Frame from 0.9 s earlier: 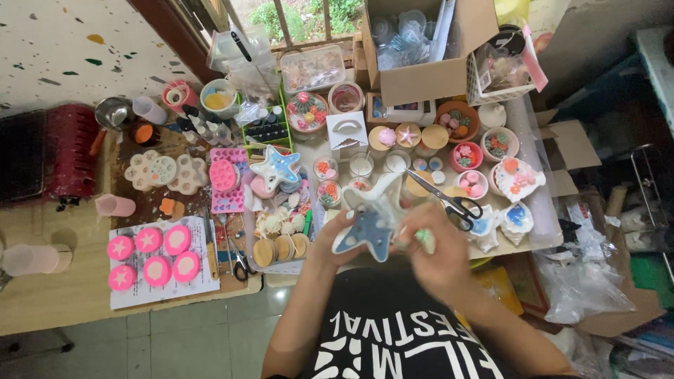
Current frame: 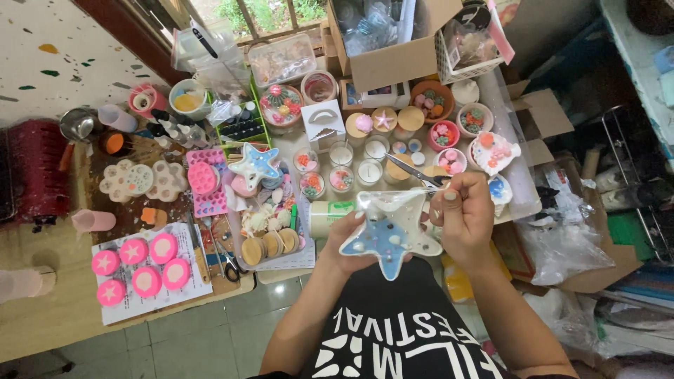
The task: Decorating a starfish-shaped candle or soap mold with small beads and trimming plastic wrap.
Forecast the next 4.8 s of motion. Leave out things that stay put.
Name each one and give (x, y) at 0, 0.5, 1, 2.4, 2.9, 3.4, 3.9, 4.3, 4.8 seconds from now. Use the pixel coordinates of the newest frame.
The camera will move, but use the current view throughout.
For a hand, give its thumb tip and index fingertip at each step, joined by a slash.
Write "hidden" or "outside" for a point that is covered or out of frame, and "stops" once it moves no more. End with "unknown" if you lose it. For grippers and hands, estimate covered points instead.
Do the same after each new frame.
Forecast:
blue and white starfish-shaped candle dish: (390, 228) (420, 221) (451, 199) (445, 208) (492, 187) (490, 189) (454, 223) (409, 204) (393, 169)
piece of clear plastic wrap: (421, 208) (429, 207) (413, 207) (433, 216) (439, 228) (405, 245) (377, 259) (352, 253) (345, 189)
left hand: (359, 214)/(397, 203) (357, 206)/(395, 194) (350, 199)/(380, 180) (344, 186)/(395, 174) (373, 173)/(396, 149) (419, 218)/(408, 201) (396, 223)/(407, 201) (373, 240)/(377, 205) (334, 198)/(335, 199)
right hand: (445, 191)/(450, 191) (450, 188)/(453, 191) (429, 217)/(440, 207) (465, 216)/(469, 214) (460, 221)/(462, 214) (417, 311)/(410, 295) (449, 214)/(444, 230) (428, 202)/(427, 215) (422, 173)/(420, 186)

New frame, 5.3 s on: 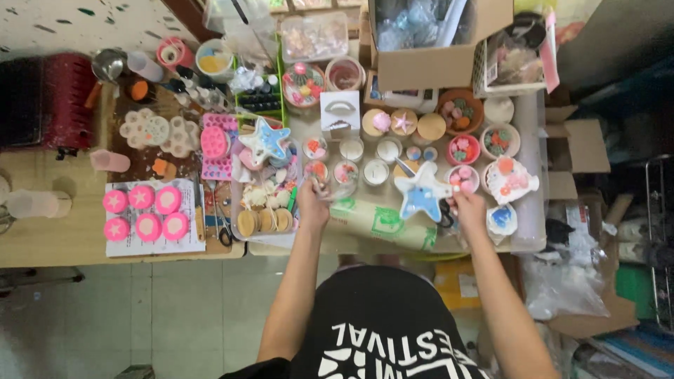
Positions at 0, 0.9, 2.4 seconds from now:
blue and white starfish-shaped candle dish: (423, 191) (422, 177) (456, 194)
piece of clear plastic wrap: (330, 187) (378, 204) hidden
left hand: (314, 179)/(317, 181) (365, 199)/(369, 182) (534, 307)/(546, 272)
right hand: (453, 190)/(448, 199) (447, 175)/(441, 179) (489, 261)/(488, 238)

